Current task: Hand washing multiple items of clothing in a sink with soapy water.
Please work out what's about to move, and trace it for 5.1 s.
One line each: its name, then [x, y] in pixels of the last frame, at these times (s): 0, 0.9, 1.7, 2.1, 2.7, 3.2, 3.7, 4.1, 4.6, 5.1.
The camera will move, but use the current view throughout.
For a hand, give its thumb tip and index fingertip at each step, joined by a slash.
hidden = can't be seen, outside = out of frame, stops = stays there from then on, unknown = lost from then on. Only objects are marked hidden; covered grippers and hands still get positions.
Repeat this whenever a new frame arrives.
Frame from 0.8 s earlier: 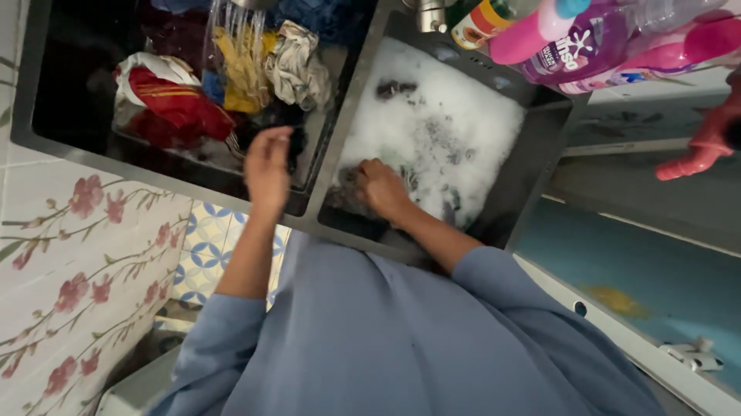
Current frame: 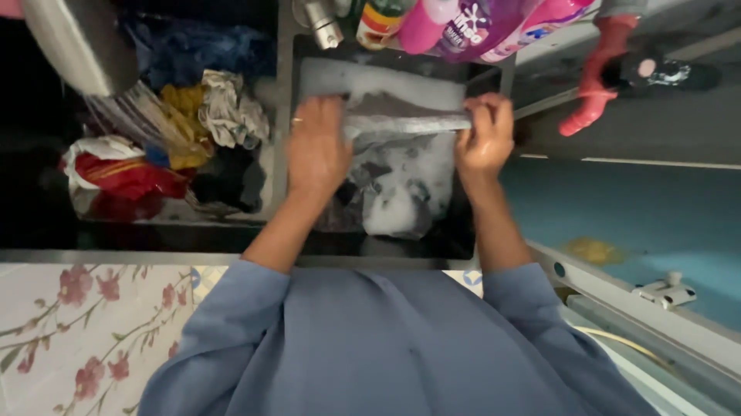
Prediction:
grey garment: [403, 121] [391, 143] [421, 121] [389, 132] [381, 152] [373, 159] [380, 154] [374, 159] [389, 155] [376, 178]
left hand: [343, 139]/[339, 107] [353, 139]/[351, 148] [345, 125]/[356, 82] [366, 154]/[372, 117] [362, 145]/[375, 144] [364, 153]/[377, 155] [372, 143]/[391, 154] [359, 136]/[383, 153] [386, 131]/[386, 139] [377, 150]/[389, 147]
right hand: [470, 126]/[468, 103] [443, 148]/[424, 134] [496, 116]/[502, 103] [420, 134]/[411, 102] [372, 177]/[369, 168] [360, 181]/[356, 175] [359, 171]/[360, 164] [381, 157]/[377, 145] [385, 159]/[383, 147] [369, 192]/[367, 188]

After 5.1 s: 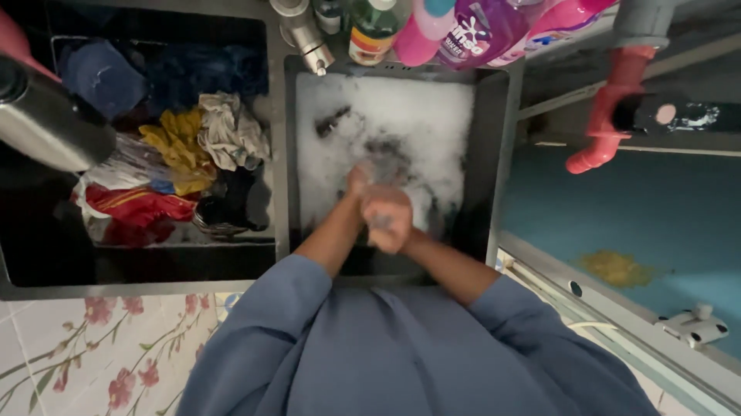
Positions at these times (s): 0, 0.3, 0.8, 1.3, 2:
grey garment: [381, 191] [391, 143] [391, 154] [392, 152] [377, 181]
left hand: [382, 159]/[395, 154] [379, 145]/[383, 161] [378, 137]/[386, 146] [382, 143]/[397, 144] [366, 146]/[381, 151]
right hand: [374, 209]/[372, 205] [411, 145]/[419, 132] [395, 149]/[407, 139] [398, 146]/[407, 136] [362, 180]/[371, 167]

